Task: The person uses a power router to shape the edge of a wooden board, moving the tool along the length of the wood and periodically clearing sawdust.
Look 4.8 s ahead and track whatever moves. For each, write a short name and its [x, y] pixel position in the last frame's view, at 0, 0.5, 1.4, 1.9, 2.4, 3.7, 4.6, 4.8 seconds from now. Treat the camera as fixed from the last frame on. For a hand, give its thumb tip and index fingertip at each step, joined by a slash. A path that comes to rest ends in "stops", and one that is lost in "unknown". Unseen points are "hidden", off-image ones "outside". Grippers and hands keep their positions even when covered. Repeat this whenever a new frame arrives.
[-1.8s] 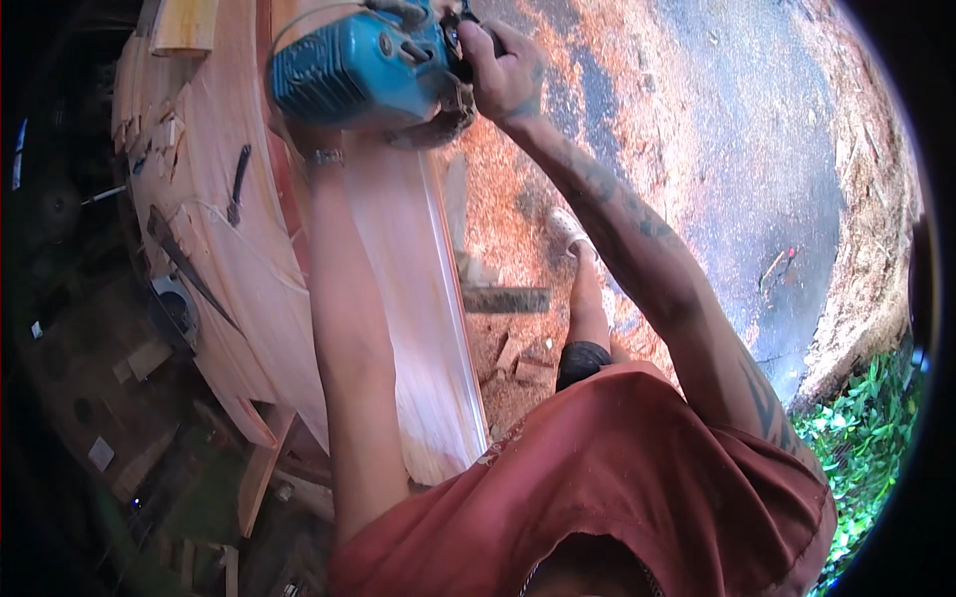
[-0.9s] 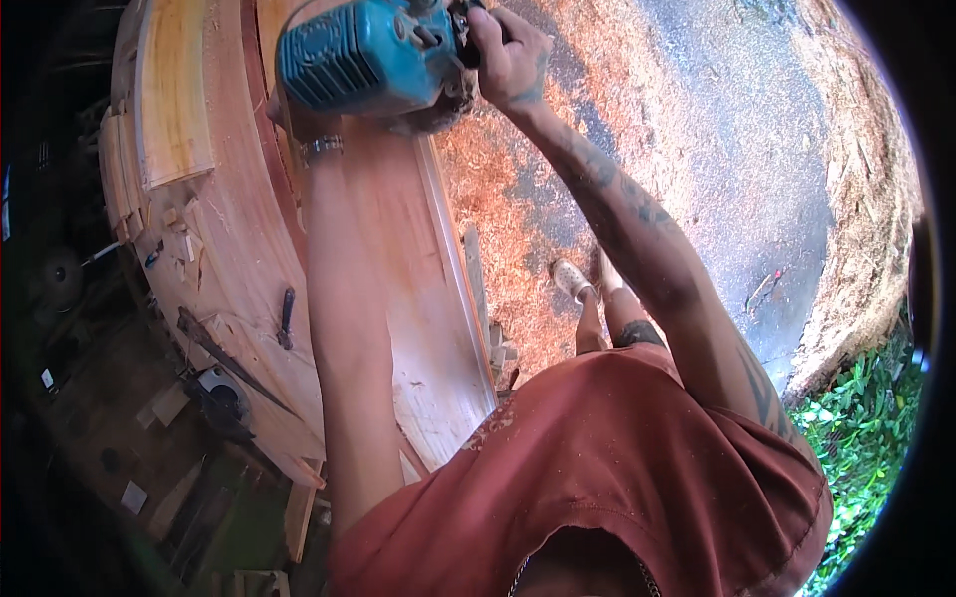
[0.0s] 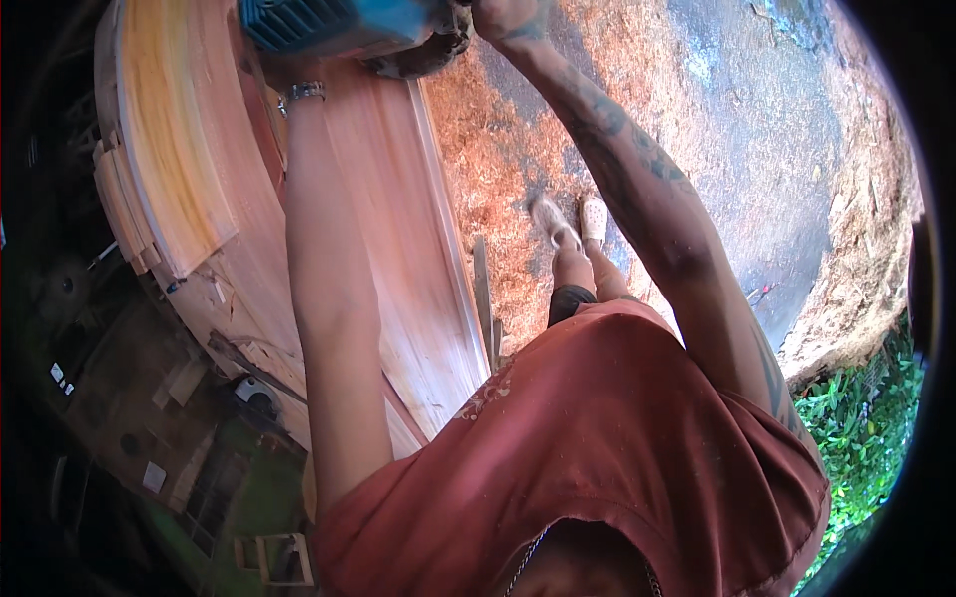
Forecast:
teal power router: [358, 25] [377, 28] outside outside hidden hidden hidden hidden
left hand: [303, 16]/[272, 13] [315, 21]/[287, 17] outside outside unknown

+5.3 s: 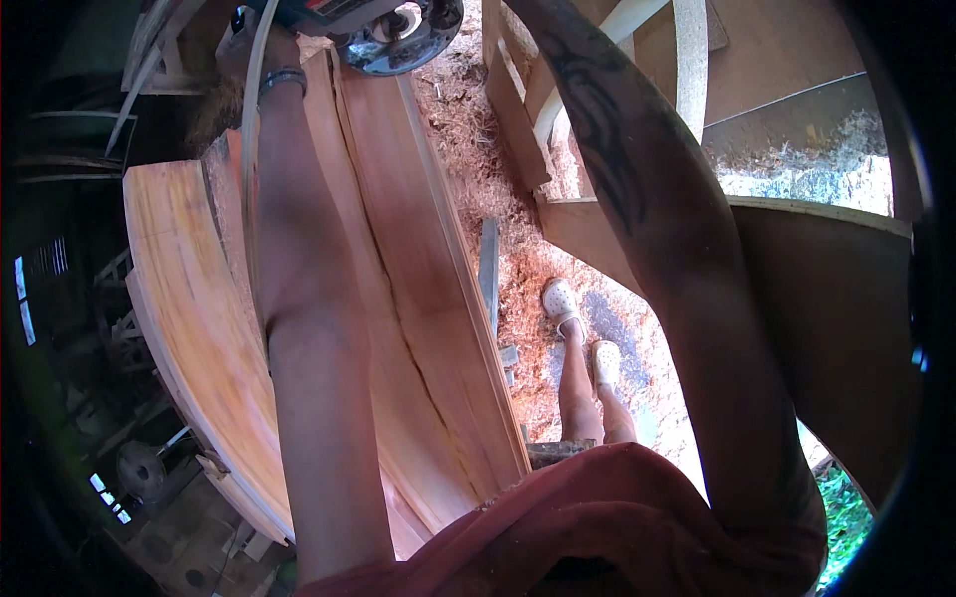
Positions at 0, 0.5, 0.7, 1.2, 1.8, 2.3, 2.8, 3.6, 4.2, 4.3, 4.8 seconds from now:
teal power router: [366, 19] outside outside [489, 495] outside [523, 592] [482, 555] [477, 548] [485, 538] [487, 539] [477, 550]
black-handled adjustable wrench: hidden hidden hidden hidden outside outside outside outside [454, 579] [449, 586] outside
left hand: [264, 15]/[260, 23] [265, 3]/[263, 3] outside/[277, 3] [322, 384]/[359, 385] outside [468, 545]/[461, 537] [537, 550]/[543, 543] [492, 567]/[493, 563] [457, 562]/[467, 560] [453, 573]/[460, 572] outside/[486, 594]
right hand: outside outside outside [694, 455]/[632, 415] [602, 507]/[581, 523] [568, 515]/[558, 527] [527, 484]/[516, 487] [510, 484]/[506, 488] [512, 463]/[518, 470] [519, 468]/[524, 473] [535, 437]/[541, 426]

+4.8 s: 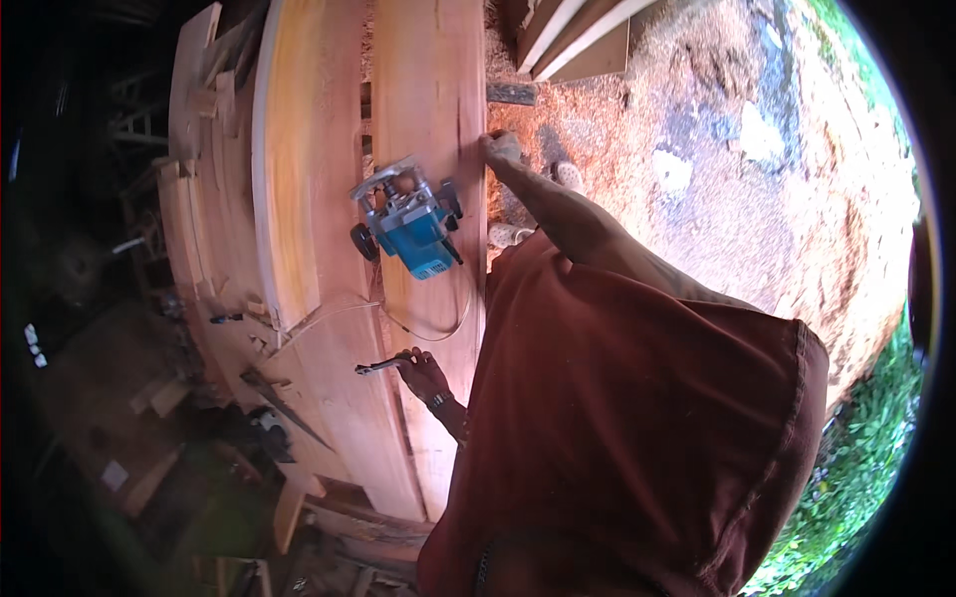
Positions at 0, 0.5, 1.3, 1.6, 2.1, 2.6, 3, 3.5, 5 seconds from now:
teal power router: [408, 221] [408, 221] [408, 221] [408, 221] [408, 221] [412, 218] [429, 210] stops
black-handled adjustable wrench: [382, 364] [404, 376] [507, 226] [531, 195] [453, 168] [429, 184] [387, 192] [370, 189] [377, 185]
left hand: [396, 363]/[398, 355] [432, 365]/[434, 358] [535, 262]/[530, 258] [553, 244]/[546, 236] [489, 224]/[484, 218] [375, 241]/[369, 239] [384, 194]/[361, 185] stops
right hand: [482, 135]/[487, 138] [476, 147]/[476, 153] [651, 198]/[647, 202] [589, 162]/[559, 170] [473, 172]/[477, 174] [476, 172]/[483, 175] [439, 172]/[444, 167] [428, 175]/[431, 171] [441, 176]/[438, 175]

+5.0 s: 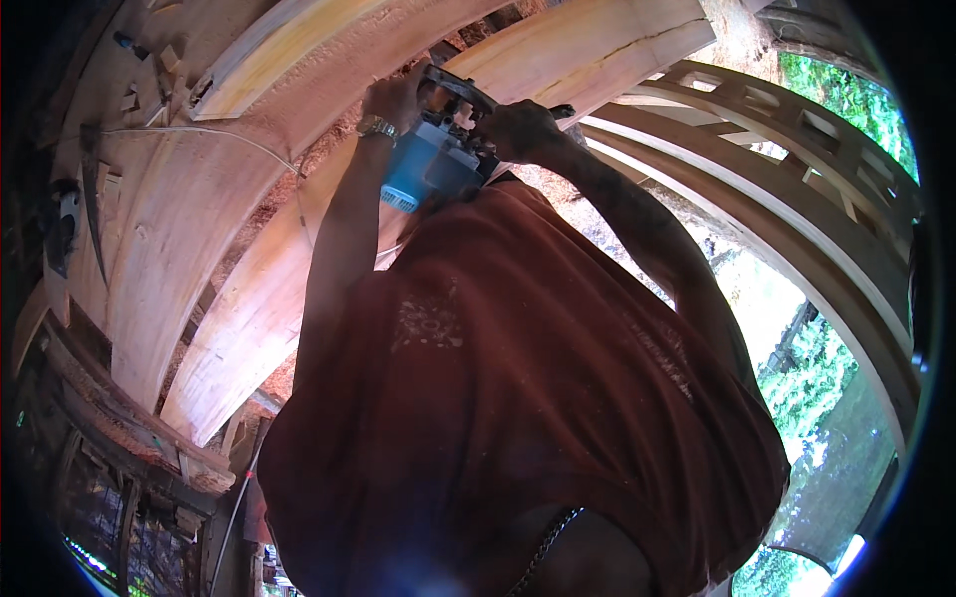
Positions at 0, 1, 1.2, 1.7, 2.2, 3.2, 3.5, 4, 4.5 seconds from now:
teal power router: [436, 146] [428, 148] [429, 153] [431, 165] stops
black-handled adjustable wrench: [520, 125] [527, 162] [528, 162] [557, 118] [515, 80] [459, 54] [453, 57] [576, 75] [510, 121]
left hand: [428, 89]/[423, 59] [421, 91]/[419, 60] [419, 93]/[418, 62] [417, 107]/[408, 80] [415, 109]/[403, 84] [428, 115]/[416, 85] [422, 115]/[410, 87] stops
right hand: [497, 146]/[491, 140] [490, 150]/[485, 147] [493, 153]/[490, 149] [560, 91]/[550, 94] [528, 52]/[524, 54] [469, 19]/[469, 14] [462, 18]/[464, 12] [569, 45]/[571, 54] [495, 115]/[481, 125]

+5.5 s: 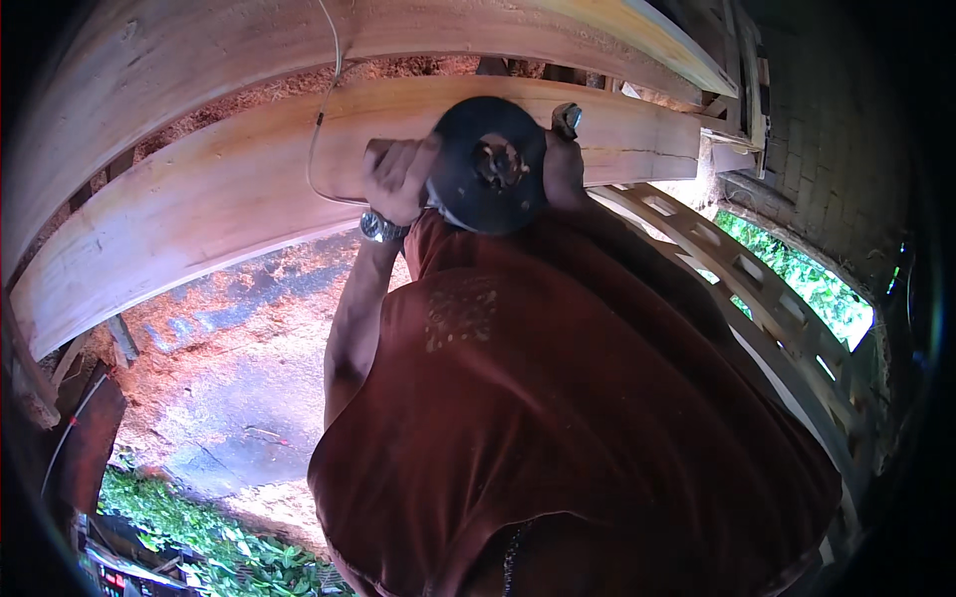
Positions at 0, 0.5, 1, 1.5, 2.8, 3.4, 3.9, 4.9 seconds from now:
teal power router: [485, 167] [466, 212] [451, 209] [455, 206] [452, 202] [451, 192] [439, 198] [405, 194]
black-handled adjustable wrench: [566, 122] [533, 153] [581, 137] [585, 153] hidden [599, 137] [582, 201] [522, 263]
left hand: [429, 161]/[437, 133] [413, 211]/[411, 188] [401, 174]/[383, 192] [393, 176]/[386, 174] [391, 168]/[381, 171] [389, 163]/[374, 177] [392, 173]/[370, 179] [357, 174]/[343, 186]
right hand: [533, 139]/[521, 141] [516, 162]/[496, 167] [566, 128]/[540, 140] [553, 176]/[540, 176] [515, 157]/[543, 171] [576, 111]/[575, 145] [565, 203]/[564, 217] [514, 221]/[515, 243]

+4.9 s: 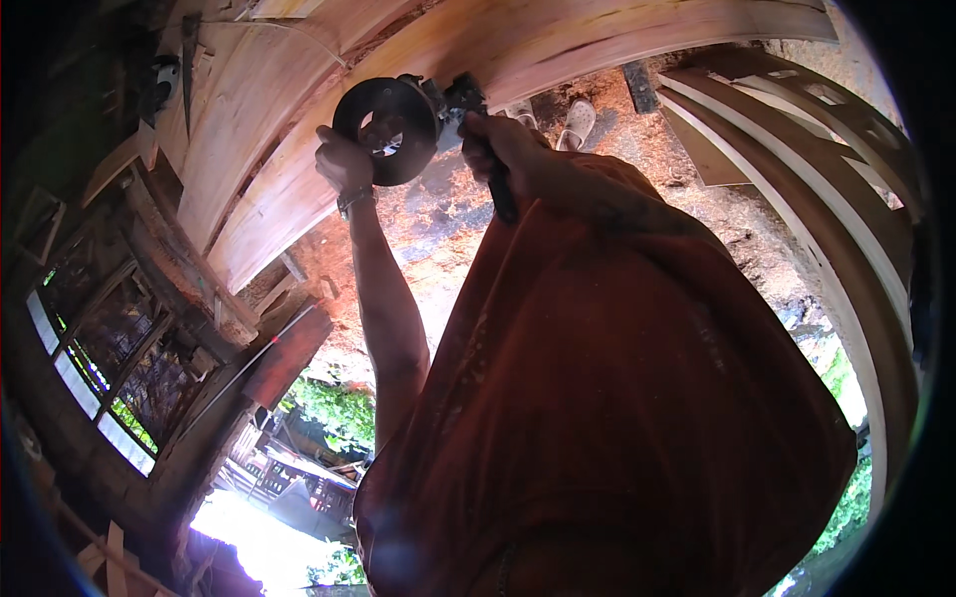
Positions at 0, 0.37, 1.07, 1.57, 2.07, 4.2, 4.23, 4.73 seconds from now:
teal power router: [397, 127] [395, 128] [350, 136] [336, 129] [334, 134] [331, 140] stops
black-handled adjustable wrench: [490, 157] [508, 152] [477, 161] [442, 162] [440, 162] [402, 207] [399, 198] [396, 216]
left hand: [336, 132]/[336, 141] [339, 135]/[330, 142] [297, 151]/[273, 132] [295, 139]/[260, 134] [265, 145]/[264, 139] [272, 156]/[264, 151] [274, 153]/[266, 148] [270, 163]/[266, 155]
right hand: [463, 118]/[461, 139] [499, 109]/[489, 132] [479, 180]/[458, 179] [455, 181]/[438, 185] [449, 179]/[433, 186] [412, 232]/[398, 208] [416, 229]/[403, 205] [410, 233]/[392, 202]

